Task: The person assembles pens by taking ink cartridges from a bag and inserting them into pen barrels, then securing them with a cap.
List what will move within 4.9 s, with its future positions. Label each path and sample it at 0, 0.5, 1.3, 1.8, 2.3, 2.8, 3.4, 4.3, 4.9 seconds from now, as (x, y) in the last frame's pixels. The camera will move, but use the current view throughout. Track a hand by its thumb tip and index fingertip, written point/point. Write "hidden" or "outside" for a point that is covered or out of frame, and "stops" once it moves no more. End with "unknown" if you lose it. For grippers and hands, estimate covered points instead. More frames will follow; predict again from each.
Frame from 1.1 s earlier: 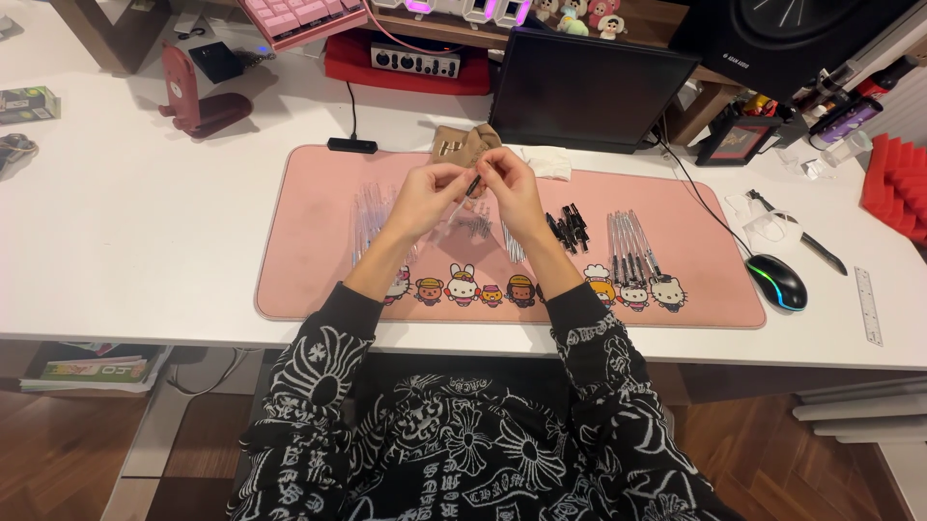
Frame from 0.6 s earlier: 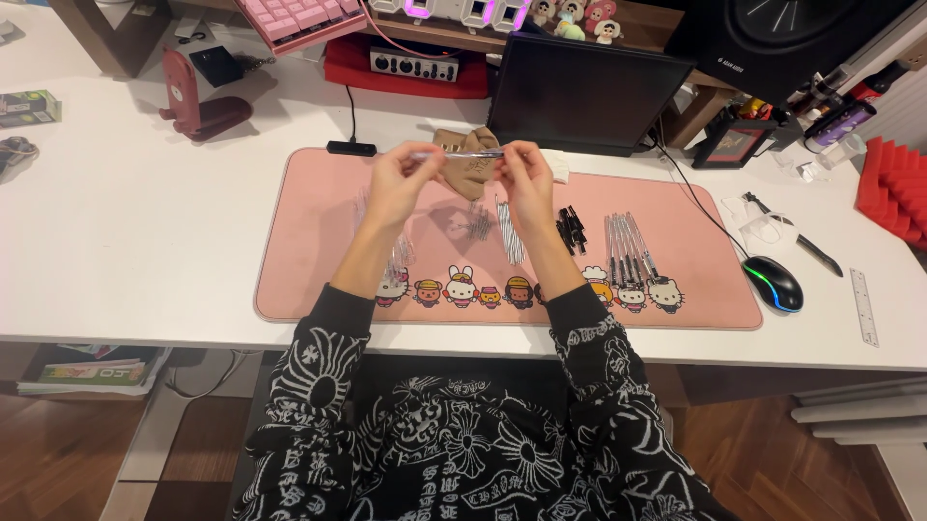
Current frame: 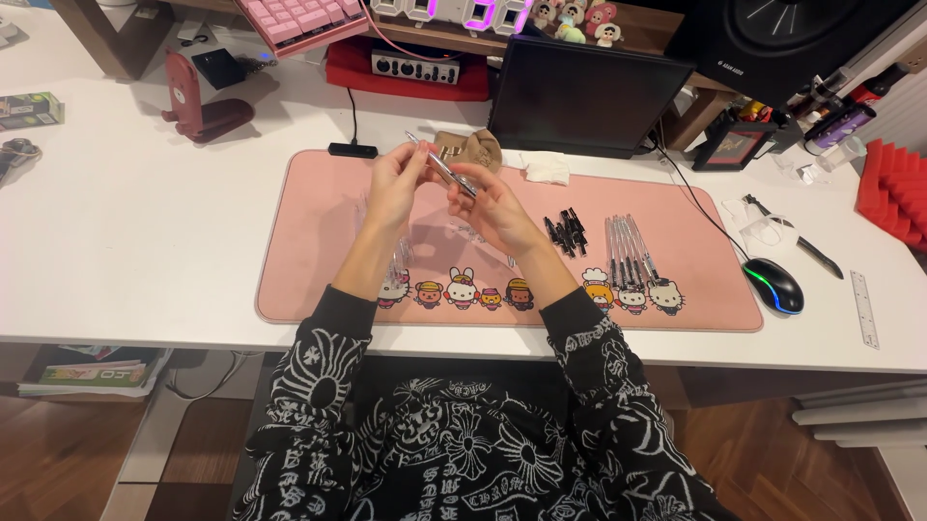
clear pen with black end: (442, 165) (444, 165) (456, 169) (439, 161) (467, 178) (471, 159) (468, 161) (466, 165) (472, 159)
left hand: (427, 143)/(439, 147) (429, 144)/(439, 154) (434, 147)/(442, 158) (433, 149)/(449, 155) (458, 178)/(468, 186) (422, 138)/(467, 146) (408, 141)/(461, 151) (404, 145)/(451, 164) (441, 153)/(458, 148)
right hand: (476, 190)/(452, 164) (481, 185)/(461, 167) (505, 166)/(474, 171) (488, 175)/(462, 151) (482, 165)/(473, 156) (503, 156)/(495, 153) (500, 159)/(491, 157) (497, 160)/(487, 160) (510, 156)/(499, 151)

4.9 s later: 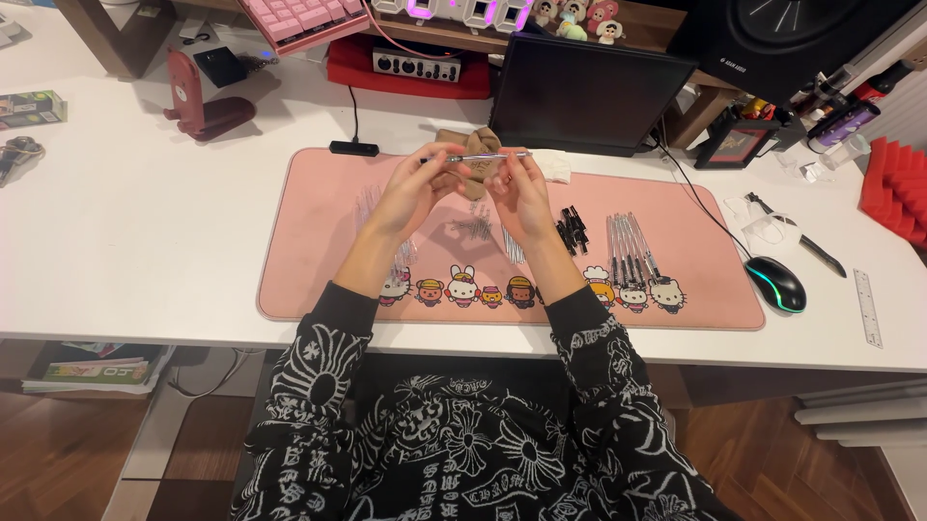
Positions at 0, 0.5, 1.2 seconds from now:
clear pen with black end: (474, 158) (492, 172) (615, 179)
left hand: (443, 152)/(460, 147) (475, 199)/(484, 180) (436, 193)/(438, 193)
right hand: (512, 155)/(501, 150) (507, 155)/(495, 152) (615, 193)/(610, 193)

